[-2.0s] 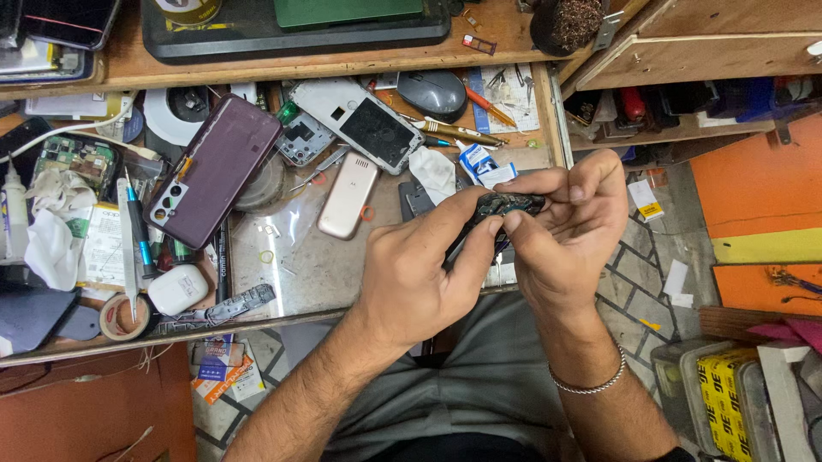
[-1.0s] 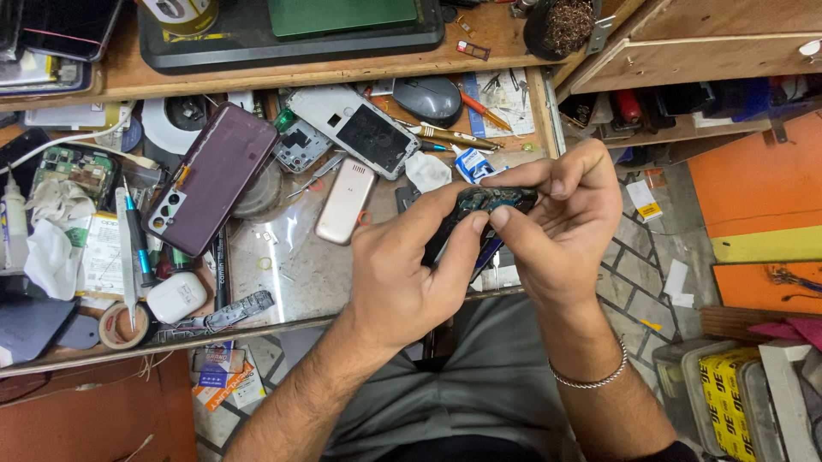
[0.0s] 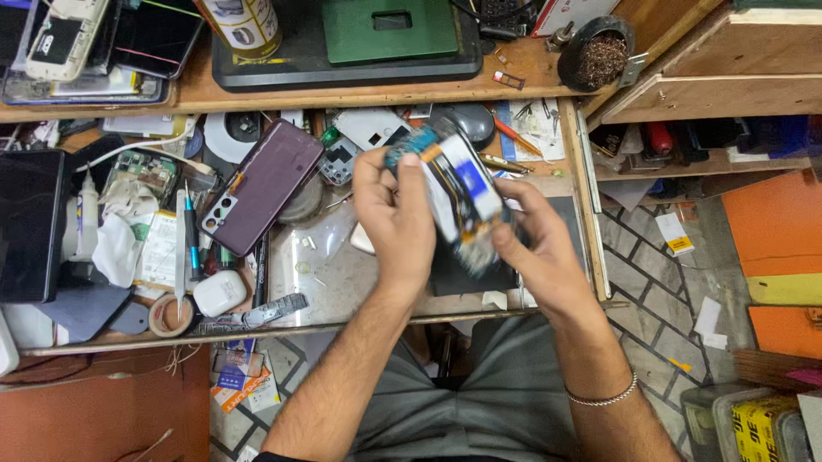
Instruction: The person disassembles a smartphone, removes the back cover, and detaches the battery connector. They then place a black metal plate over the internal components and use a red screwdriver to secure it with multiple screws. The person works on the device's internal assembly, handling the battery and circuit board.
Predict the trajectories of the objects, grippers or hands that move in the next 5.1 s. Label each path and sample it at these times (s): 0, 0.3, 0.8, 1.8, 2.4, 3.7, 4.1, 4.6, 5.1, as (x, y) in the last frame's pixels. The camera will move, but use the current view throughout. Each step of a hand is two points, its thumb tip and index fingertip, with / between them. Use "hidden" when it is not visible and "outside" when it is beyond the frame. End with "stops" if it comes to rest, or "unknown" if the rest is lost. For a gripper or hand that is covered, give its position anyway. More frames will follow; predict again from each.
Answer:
opened smartphone with exposed battery: (452, 193) (465, 203) (491, 222) (495, 209) (486, 211) (493, 221) (480, 221) stops
left hand: (409, 161)/(406, 157) (390, 189)/(403, 179) (484, 248)/(489, 217) (480, 242)/(491, 216) (475, 236)/(484, 209) (480, 245)/(486, 226) (462, 210)/(466, 221) (459, 218)/(467, 219) (454, 218)/(461, 226)
right hand: (492, 225)/(491, 178) (522, 195)/(533, 144) (513, 223)/(516, 182) (513, 202)/(514, 175) (501, 198)/(503, 169) (489, 208)/(501, 171) (477, 208)/(490, 174) (475, 203)/(496, 164) (472, 209)/(500, 157)

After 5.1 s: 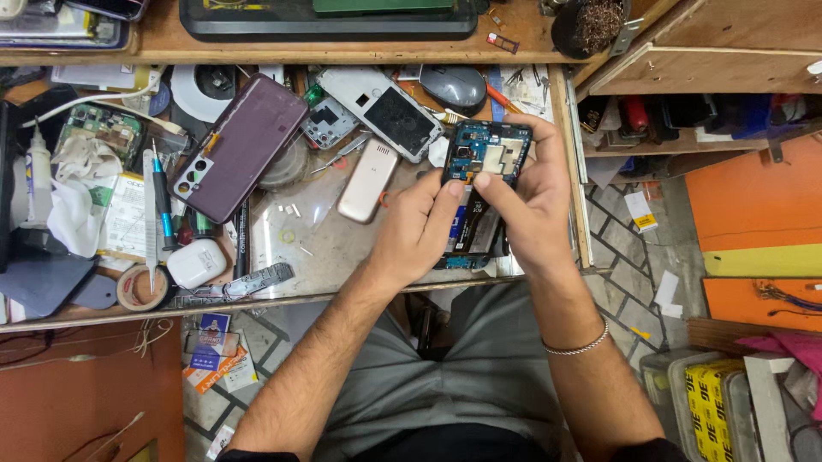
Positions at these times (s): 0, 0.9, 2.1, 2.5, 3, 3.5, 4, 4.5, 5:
opened smartphone with exposed battery: (480, 193) (487, 194) (333, 276) (201, 290) (130, 281) (249, 252) (385, 220) (395, 223) (425, 246)
purple phone back cover: (240, 148) (240, 148) (211, 167) (265, 157) (314, 91) (296, 137) stops
black motherboard cover plate: hidden hidden (390, 216) (390, 216) (390, 216) (418, 203) (442, 191) (515, 159) (456, 205)
small crumpled white tissue: (438, 151) (438, 151) (438, 151) (438, 151) (438, 151) (438, 151) (438, 151) (467, 149) (459, 179)
left hand: (457, 184)/(463, 194) (472, 196)/(479, 184) (293, 270)/(365, 242) (170, 297)/(232, 236) (120, 293)/(128, 230) (239, 252)/(253, 219) (366, 199)/(381, 178) (384, 208)/(396, 183) (390, 197)/(417, 192)
right hand: (477, 175)/(509, 118) (486, 172)/(501, 115) (236, 217)/(195, 199) (295, 203)/(272, 192) (330, 129)/(320, 117) (364, 190)/(355, 172) (435, 202)/(475, 164) (554, 157)/(558, 145) (484, 198)/(494, 166)

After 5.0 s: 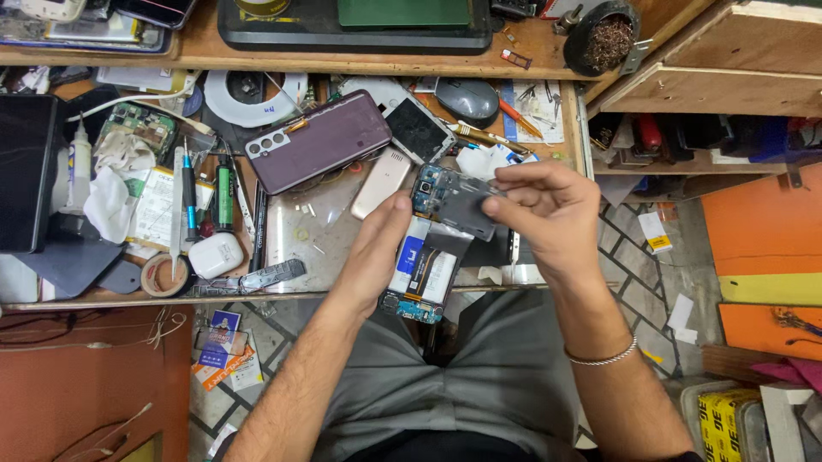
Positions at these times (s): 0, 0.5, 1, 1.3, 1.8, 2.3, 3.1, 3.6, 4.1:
opened smartphone with exposed battery: (433, 248) (438, 247) (447, 248) (445, 259) (449, 262) (442, 261) (457, 252) (464, 261) (460, 259)
black motherboard cover plate: (465, 204) (453, 202) (460, 203) (454, 218) (459, 221) (446, 210) (460, 201) (477, 212) (472, 208)
left hand: (402, 198)/(427, 196) (420, 213)/(439, 210) (422, 219)/(445, 208) (421, 210)/(433, 206) (426, 212)/(443, 204) (444, 230)/(445, 208) (442, 225)/(442, 193) (454, 238)/(459, 226) (445, 237)/(450, 227)
right hand: (492, 203)/(503, 172) (473, 203)/(479, 185) (471, 207)/(474, 175) (469, 226)/(472, 196) (485, 209)/(479, 203) (481, 232)/(473, 212) (482, 226)/(493, 183) (466, 238)/(490, 177) (492, 229)/(489, 187)

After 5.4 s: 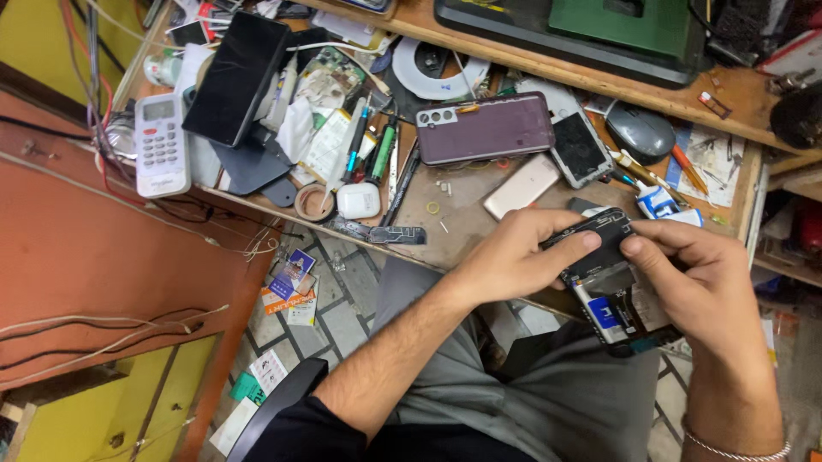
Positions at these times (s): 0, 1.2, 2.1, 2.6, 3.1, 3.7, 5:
opened smartphone with exposed battery: (610, 282) (605, 226) (601, 283) (606, 287) (611, 290) (590, 303) (574, 357)
black motherboard cover plate: (590, 245) (563, 281) (568, 326) (577, 327) (586, 329) (566, 345) (568, 410)
narrow black bottom cover plate: (397, 235) (573, 218) (624, 232) (613, 240) (619, 250) (597, 252) (573, 287)
left hand: (587, 244)/(592, 240) (587, 238)/(604, 212) (611, 242)/(624, 225) (611, 231)/(618, 239) (617, 232)/(627, 239) (613, 235)/(608, 247) (567, 266)/(596, 280)
right hand: (622, 238)/(615, 222) (582, 228)/(596, 218) (642, 253)/(671, 234) (644, 263)/(664, 241) (680, 266)/(698, 237) (637, 260)/(632, 263) (610, 167)/(623, 157)

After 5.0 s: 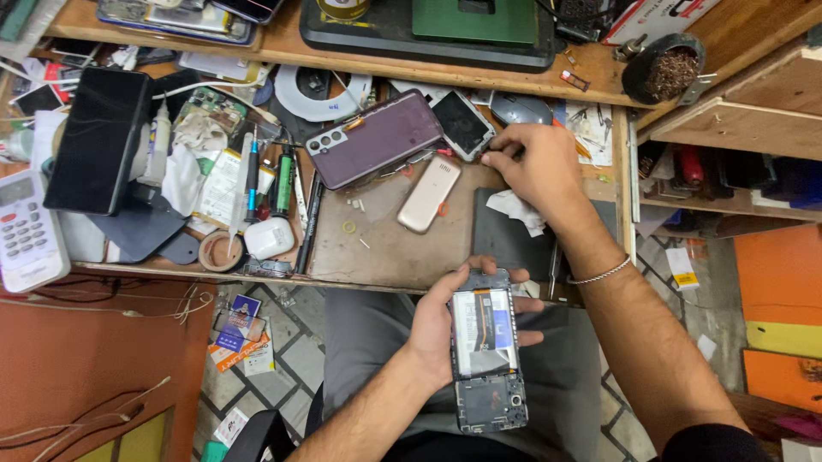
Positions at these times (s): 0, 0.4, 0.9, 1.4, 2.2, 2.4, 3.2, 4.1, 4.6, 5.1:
opened smartphone with exposed battery: (487, 349) (466, 325) (436, 308) (431, 305) (433, 313) (433, 312) (434, 310) (441, 308) stops
black motherboard cover plate: (491, 402) (476, 372) (448, 354) (443, 352) (438, 360) (438, 359) (438, 360) (444, 355) stops
narrow black bottom cover plate: (483, 278) (456, 257) (419, 241) (416, 241) (423, 250) (422, 249) (431, 247) (438, 244) stops
red precision screwdriver: hidden (499, 159) (530, 204) (503, 217) (510, 227) (509, 230) (519, 249) (508, 244) (500, 241) (503, 237)
left hand: (463, 265)/(490, 271) (433, 245)/(463, 248) (389, 226)/(423, 237) (387, 223)/(431, 226) (437, 242)/(444, 246) (435, 239)/(441, 246) (388, 218)/(451, 234) (404, 217)/(461, 230) (430, 230)/(450, 236) (428, 225)/(448, 234)
right hand: (487, 161)/(495, 150) (506, 165)/(511, 156) (562, 198)/(563, 194) (503, 214)/(520, 202) (517, 218)/(533, 209) (514, 222)/(532, 211) (517, 248)/(538, 225) (489, 242)/(510, 222) (486, 238)/(510, 224) (482, 234)/(496, 222)

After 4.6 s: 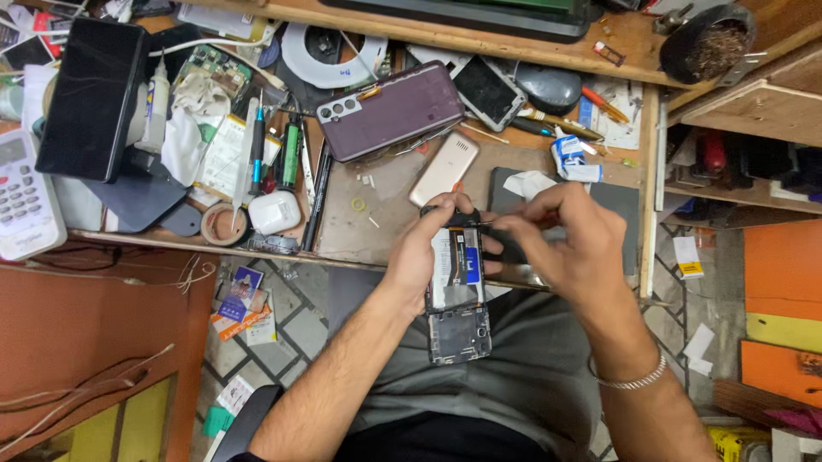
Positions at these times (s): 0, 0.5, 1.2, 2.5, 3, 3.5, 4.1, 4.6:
opened smartphone with exposed battery: (457, 285) (454, 286) (446, 285) (381, 304) (409, 307) (419, 301) (428, 300) (430, 301)
black motherboard cover plate: (460, 334) (457, 335) (449, 335) (399, 352) (425, 359) (435, 354) (444, 351) (443, 353)
narrow black bottom cover plate: (456, 218) (455, 218) (444, 219) (352, 238) (388, 240) (397, 234) (413, 232) (414, 234)
red precision screwdriver: (524, 219) (530, 216) (511, 215) (458, 199) (496, 214) (485, 240) (481, 255) (482, 247)
left hand: (446, 205)/(467, 213) (444, 200)/(465, 211) (419, 190)/(462, 209) (353, 223)/(375, 222) (399, 226)/(410, 230) (407, 221)/(418, 219) (342, 211)/(430, 223) (344, 213)/(434, 226)
right hand: (508, 216)/(535, 202) (507, 211)/(524, 199) (503, 207)/(516, 196) (447, 200)/(475, 173) (481, 216)/(515, 192) (470, 245)/(504, 226) (469, 261)/(501, 237) (472, 253)/(501, 231)

